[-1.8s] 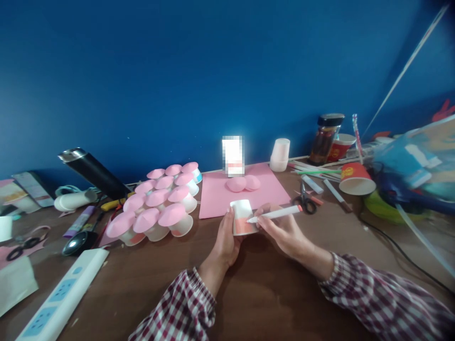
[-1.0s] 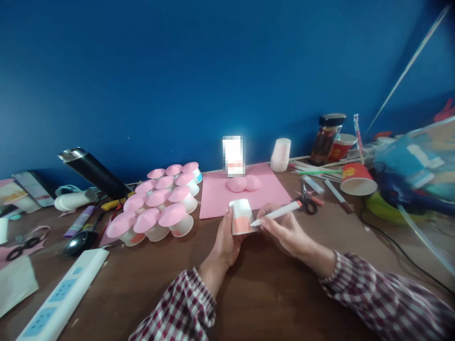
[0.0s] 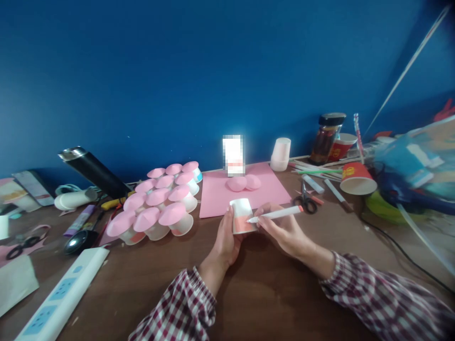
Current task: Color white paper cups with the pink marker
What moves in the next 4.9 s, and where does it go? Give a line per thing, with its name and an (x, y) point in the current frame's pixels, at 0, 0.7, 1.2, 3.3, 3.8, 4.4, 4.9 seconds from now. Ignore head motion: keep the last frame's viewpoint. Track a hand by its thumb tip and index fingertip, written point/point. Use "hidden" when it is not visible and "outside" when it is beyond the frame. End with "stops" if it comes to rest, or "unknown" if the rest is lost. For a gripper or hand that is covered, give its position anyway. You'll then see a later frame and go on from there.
white paper cup with a pink patch: (242, 215) (243, 216) (243, 216) (236, 221) (239, 226) (237, 216) (235, 210)
pink marker with a white barrel: (275, 214) (274, 217) (273, 218) (266, 215) (262, 219) (258, 224) (259, 221)
left hand: (230, 204)/(248, 209) (230, 204)/(247, 210) (231, 204)/(248, 210) (224, 210)/(244, 216) (213, 197)/(227, 194) (226, 205)/(242, 203) (226, 202)/(241, 202)
right hand: (259, 216)/(259, 216) (256, 220)/(255, 222) (256, 221)/(256, 223) (254, 224)/(251, 204) unknown

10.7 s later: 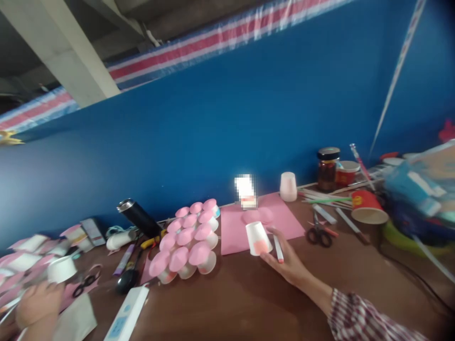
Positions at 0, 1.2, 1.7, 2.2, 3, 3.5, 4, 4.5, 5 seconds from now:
pink marker with a white barrel: (278, 247) (290, 241) stops
right hand: (265, 250)/(267, 230) (278, 238)/(274, 237) (276, 241)/(272, 241) stops

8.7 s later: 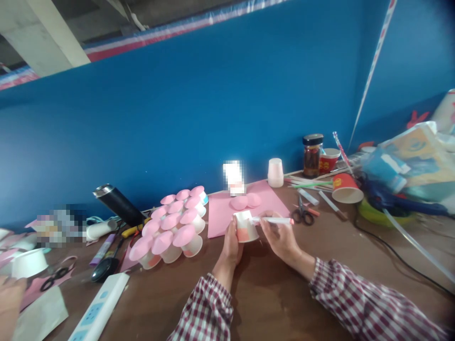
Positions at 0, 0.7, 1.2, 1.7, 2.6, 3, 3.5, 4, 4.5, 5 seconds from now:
white paper cup with a pink patch: (245, 226) (247, 227) (245, 226) (245, 226) (241, 223) (239, 220) (245, 219) stops
left hand: (234, 215)/(247, 217) (235, 216)/(247, 218) (234, 215)/(247, 218) (235, 214)/(248, 217) (228, 213)/(242, 213) (232, 216)/(242, 215) (246, 219)/(247, 213) (245, 218)/(248, 214) (245, 219)/(248, 216) (249, 221)/(248, 214)

